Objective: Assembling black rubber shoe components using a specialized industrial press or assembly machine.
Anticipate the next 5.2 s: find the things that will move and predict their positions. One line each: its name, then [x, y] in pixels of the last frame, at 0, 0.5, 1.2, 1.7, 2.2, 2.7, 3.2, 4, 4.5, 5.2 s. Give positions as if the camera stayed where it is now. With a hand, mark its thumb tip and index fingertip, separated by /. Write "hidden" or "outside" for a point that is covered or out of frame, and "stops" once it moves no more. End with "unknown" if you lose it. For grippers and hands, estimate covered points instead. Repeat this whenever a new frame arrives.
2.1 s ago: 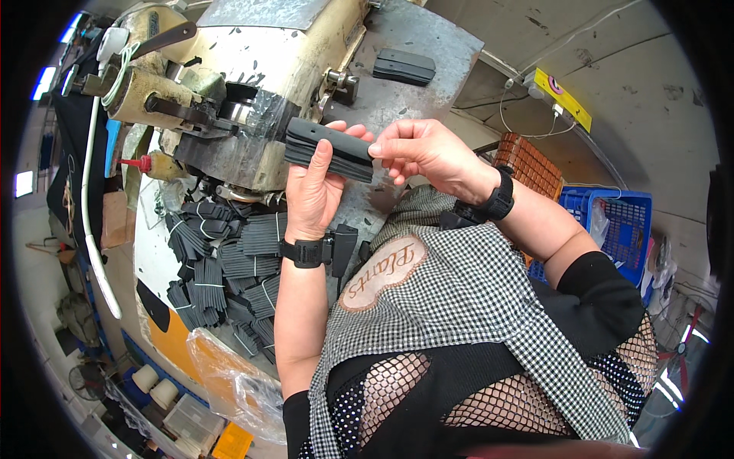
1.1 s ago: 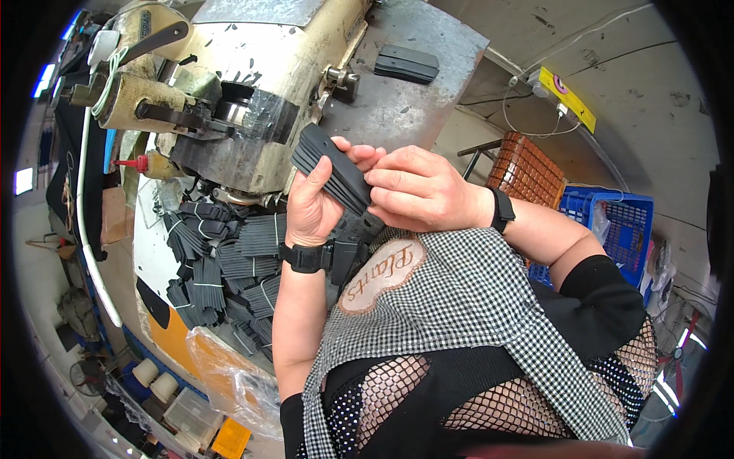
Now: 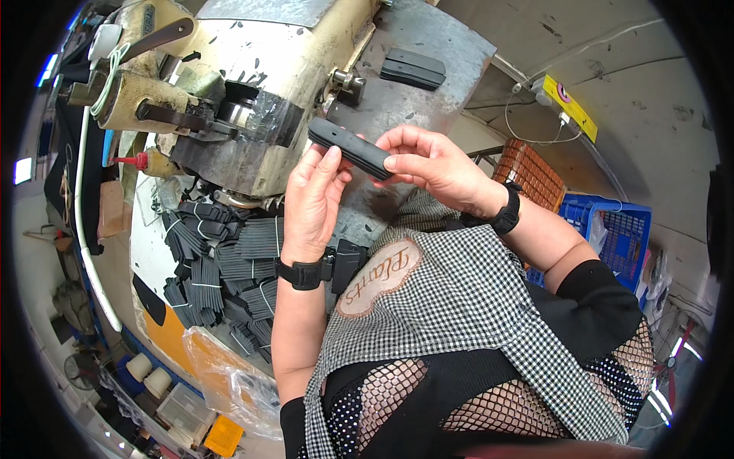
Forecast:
stack of black rubber strips: [351, 148] [355, 155] [341, 173] [325, 196] [328, 189] [345, 190] [349, 177] [358, 188] [353, 180] [334, 179]
left hand: [331, 149]/[342, 130] [341, 157]/[345, 134] [331, 155]/[342, 145] [290, 185]/[315, 161] [306, 188]/[305, 147] [340, 185]/[337, 152] [328, 191]/[316, 142] [324, 158]/[340, 168] [319, 173]/[356, 144] [278, 180]/[355, 142]
right hand: [388, 159]/[376, 150] [390, 177]/[381, 160] [377, 203]/[366, 180] [365, 199]/[350, 219] [366, 206]/[348, 214] [363, 229]/[375, 232] [369, 213]/[394, 226] [367, 221]/[376, 216] [343, 225]/[339, 216] [337, 217]/[337, 204]

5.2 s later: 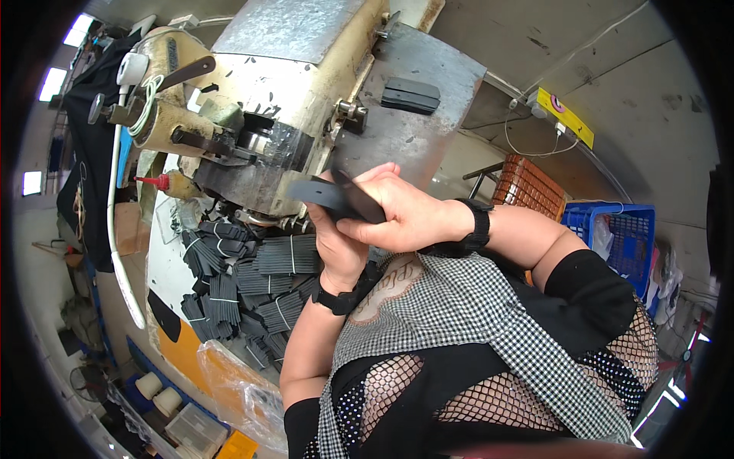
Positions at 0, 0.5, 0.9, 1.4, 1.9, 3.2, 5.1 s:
stack of black rubber strips: [342, 199] [387, 195] [348, 184] [382, 205] [372, 202] [340, 187] [359, 222]
left hand: [293, 200]/[360, 166] [392, 201]/[397, 169] [331, 168]/[351, 165] [375, 233]/[387, 156] [405, 234]/[404, 209] [378, 199]/[368, 174] [348, 226]/[339, 209]
right hand: [345, 232]/[345, 221] [363, 219]/[352, 208] [364, 218]/[357, 207] [390, 218]/[394, 205] [347, 211]/[363, 195] [367, 189]/[344, 134] [363, 216]/[374, 234]

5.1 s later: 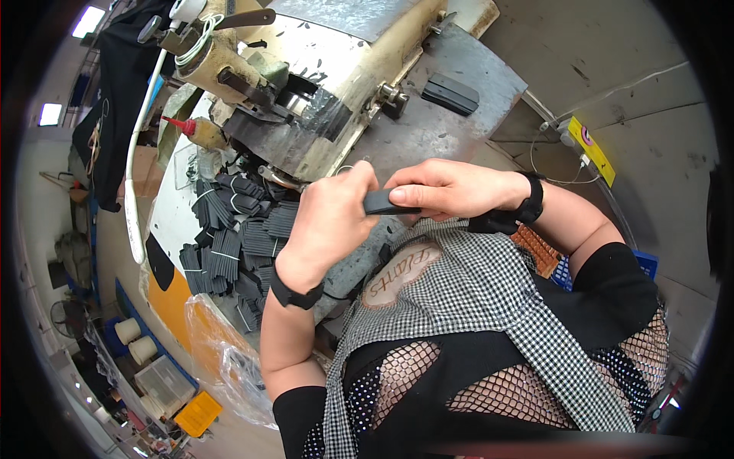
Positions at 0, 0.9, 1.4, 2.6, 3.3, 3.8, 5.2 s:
stack of black rubber strips: [384, 202] [356, 194] [350, 192] [321, 215] [301, 189] [304, 185] [327, 172]
left hand: [372, 205]/[366, 185] [377, 199]/[365, 158] [324, 183]/[326, 163] [300, 200]/[286, 167] [202, 192]/[202, 177] [207, 183]/[203, 174] [303, 181]/[310, 149]
right hand: [392, 194]/[397, 216] [369, 210]/[378, 218] [373, 194]/[373, 201] [349, 210]/[363, 241] [339, 187]/[340, 211] [341, 181]/[343, 212] [350, 161]/[340, 203]

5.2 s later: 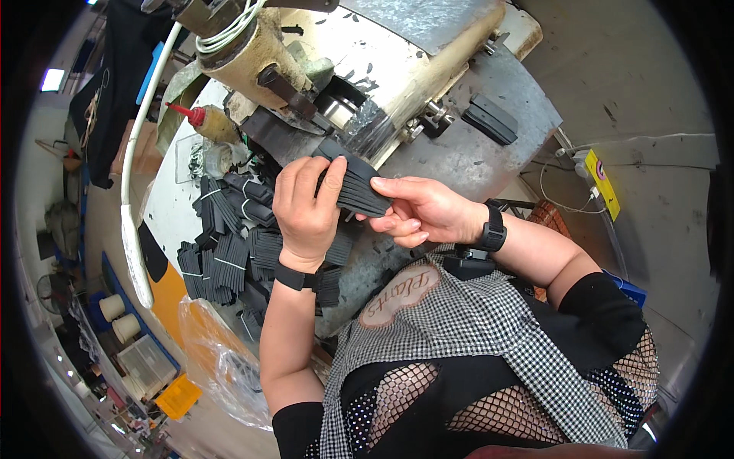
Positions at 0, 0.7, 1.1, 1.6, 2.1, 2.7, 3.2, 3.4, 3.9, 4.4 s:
stack of black rubber strips: [353, 184] [358, 174] [361, 169] [361, 168] [361, 167] [363, 165] [362, 162] stops
left hand: [326, 189]/[340, 159] [328, 187]/[342, 157] [327, 184]/[343, 155] [326, 186]/[341, 154] [325, 185]/[340, 152] [331, 175]/[343, 151] [327, 175]/[339, 152] [322, 180]/[340, 149] [326, 178]/[336, 155] [328, 173]/[342, 147]
right hand: [378, 176]/[364, 217] [383, 173]/[363, 218] [385, 167]/[363, 213] [385, 167]/[362, 213] [388, 166]/[363, 211] stops

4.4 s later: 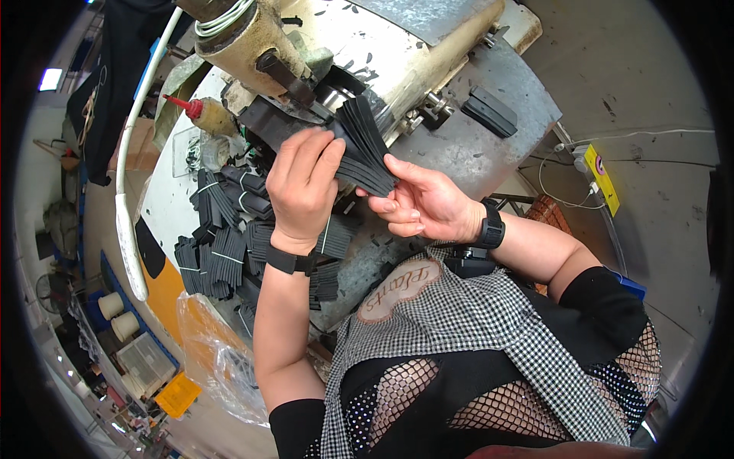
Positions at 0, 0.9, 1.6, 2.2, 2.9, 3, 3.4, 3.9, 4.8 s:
stack of black rubber strips: [362, 149] [364, 142] [367, 143] [365, 144] [367, 143] [367, 144] [369, 141] [372, 136] [375, 136]
right hand: [390, 154]/[363, 196] [393, 147]/[363, 186] [396, 147]/[367, 187] [394, 153]/[366, 190] [400, 150]/[369, 185] [399, 151]/[369, 186] [402, 150]/[378, 181] [403, 146]/[377, 180] [408, 147]/[391, 180]

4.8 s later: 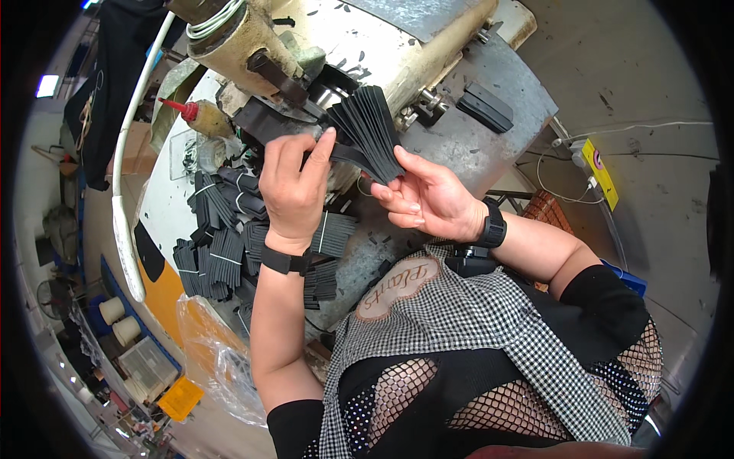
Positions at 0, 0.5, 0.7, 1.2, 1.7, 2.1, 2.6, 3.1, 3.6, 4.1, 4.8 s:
stack of black rubber strips: [367, 135] [362, 137] [365, 131] [365, 134] [369, 131] [368, 132] [372, 125] [381, 115] [403, 161] [414, 155] [444, 152]
left hand: [318, 158]/[326, 137] [311, 159]/[321, 138] [314, 153]/[325, 133] [320, 151]/[322, 143] [333, 159]/[337, 150] [325, 160]/[333, 145] [324, 153]/[333, 134] [362, 164]/[353, 147] [436, 142]/[436, 154] [437, 144]/[432, 136] [459, 139]/[459, 138]
right hand: [401, 146]/[384, 179] [395, 147]/[375, 178] [400, 139]/[377, 182] [402, 143]/[395, 191] [404, 143]/[378, 175] [403, 143]/[378, 174] [406, 136]/[379, 164] [420, 129]/[394, 154] [431, 162]/[422, 208] [448, 162]/[427, 197] [486, 101]/[494, 86]

